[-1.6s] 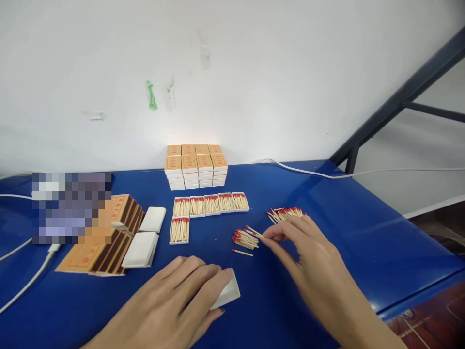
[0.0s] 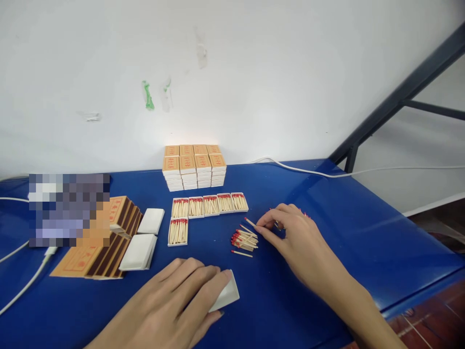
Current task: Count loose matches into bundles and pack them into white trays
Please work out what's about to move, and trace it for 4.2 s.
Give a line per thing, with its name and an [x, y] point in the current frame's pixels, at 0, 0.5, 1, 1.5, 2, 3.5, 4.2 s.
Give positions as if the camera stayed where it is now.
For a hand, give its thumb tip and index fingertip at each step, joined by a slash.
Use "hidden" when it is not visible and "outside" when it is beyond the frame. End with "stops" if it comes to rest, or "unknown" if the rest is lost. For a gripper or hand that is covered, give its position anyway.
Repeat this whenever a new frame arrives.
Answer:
red-tipped match: [252, 224] [246, 232] hidden hidden hidden hidden hidden
red-tipped match: hidden hidden hidden [275, 218] [269, 222] [268, 225] [244, 233]
right hand: [259, 225]/[260, 231] [253, 225]/[251, 236] [238, 248]/[243, 232] [272, 222]/[273, 218] [273, 220]/[274, 221] [270, 222]/[273, 230] [252, 228]/[252, 240]

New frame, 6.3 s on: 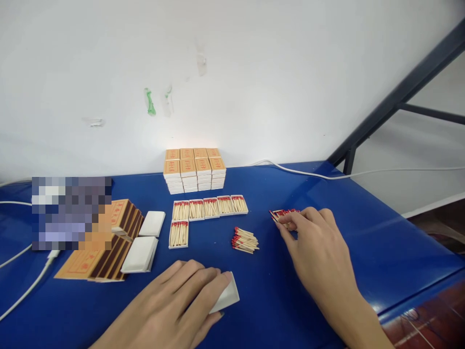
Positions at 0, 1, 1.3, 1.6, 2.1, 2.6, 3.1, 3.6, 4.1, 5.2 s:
red-tipped match: [278, 220] [247, 238] [247, 238] hidden hidden hidden hidden hidden hidden hidden
red-tipped match: hidden hidden hidden hidden hidden [278, 219] [275, 219] [276, 219] [268, 249] [245, 232]
right hand: [282, 221]/[282, 225] [254, 238]/[248, 246] [258, 240]/[251, 243] [273, 247]/[273, 247] [250, 253]/[257, 228] [273, 223]/[274, 215] [282, 218]/[282, 223] [288, 219]/[288, 225] [274, 256]/[275, 255] [258, 235]/[248, 239]

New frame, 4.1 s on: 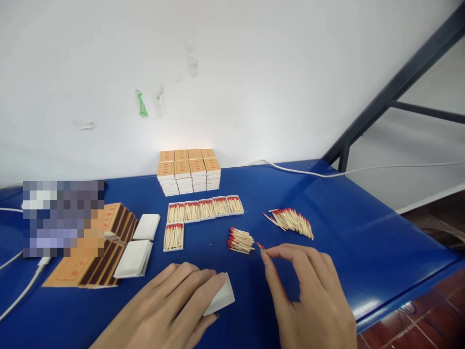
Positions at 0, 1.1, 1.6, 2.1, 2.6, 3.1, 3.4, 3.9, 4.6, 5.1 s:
white matchbox tray: [218, 294] [218, 294] [218, 294] [218, 294] [218, 294] [214, 290] [210, 281] stops
small bundle of red-tipped matches: [240, 241] [240, 241] [240, 241] [241, 241] [240, 240] [241, 237] [239, 232] [218, 259] [210, 274] [209, 277]
red-tipped match: [262, 249] [240, 233] hidden hidden hidden hidden hidden hidden hidden hidden
left hand: [207, 307]/[221, 282] [207, 308]/[222, 282] [207, 306]/[222, 279] [208, 307]/[222, 280] [208, 306]/[223, 281] [209, 301]/[221, 275] [208, 299]/[216, 265] [197, 286]/[193, 242] [195, 283]/[184, 233] [198, 287]/[191, 238]
right hand: [268, 257]/[269, 256] [253, 235]/[242, 239] [239, 250]/[246, 225] [242, 248]/[242, 236] [246, 241]/[240, 239] [248, 240]/[247, 245] [243, 234]/[244, 238] [223, 261]/[222, 265] [214, 279]/[200, 274] [215, 278]/[212, 277]

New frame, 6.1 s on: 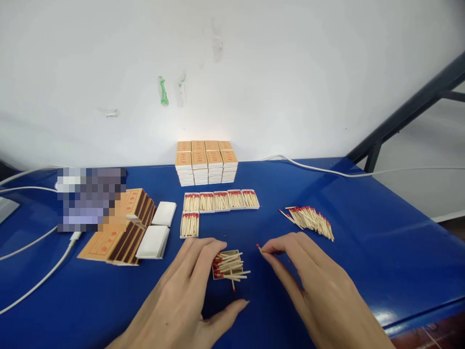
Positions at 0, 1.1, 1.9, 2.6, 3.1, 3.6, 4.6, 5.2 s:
left hand: [231, 289]/[228, 249] [219, 275]/[231, 256] [217, 276]/[235, 257] [212, 286]/[234, 256] [220, 280]/[229, 244] [220, 280]/[230, 255] [214, 274]/[225, 250] [212, 271]/[217, 240]
right hand: [273, 255]/[265, 255] [244, 278]/[231, 271] [242, 266]/[233, 266] unknown

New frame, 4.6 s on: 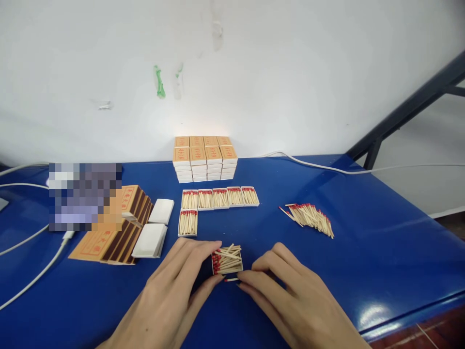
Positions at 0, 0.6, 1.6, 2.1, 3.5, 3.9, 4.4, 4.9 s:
left hand: [213, 273]/[224, 248] [211, 270]/[216, 238] [210, 273]/[218, 233] [215, 271]/[217, 231] [220, 283]/[237, 245] [216, 277]/[239, 247] [208, 275]/[235, 250] [208, 277]/[234, 256]
right hand: [253, 284]/[241, 287] [236, 265]/[231, 260] [235, 268]/[216, 246] [237, 270]/[218, 241] [237, 270]/[225, 241] [242, 262]/[237, 259] [244, 261]/[231, 263] [261, 266]/[250, 261]

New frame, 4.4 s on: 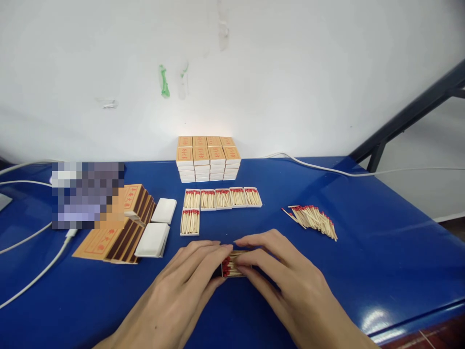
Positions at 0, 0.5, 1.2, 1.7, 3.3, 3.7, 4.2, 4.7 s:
left hand: [211, 276]/[239, 251] [211, 278]/[237, 257] [220, 278]/[233, 242] [221, 276]/[231, 237] [217, 278]/[242, 250] [221, 280]/[229, 238] [219, 278]/[226, 238] [220, 278]/[232, 242]
right hand: [247, 263]/[235, 264] [265, 267]/[253, 262] [247, 271]/[240, 249] [247, 268]/[246, 246] [246, 300]/[244, 250] [249, 280]/[241, 240] [246, 272]/[237, 235] [246, 272]/[234, 240]

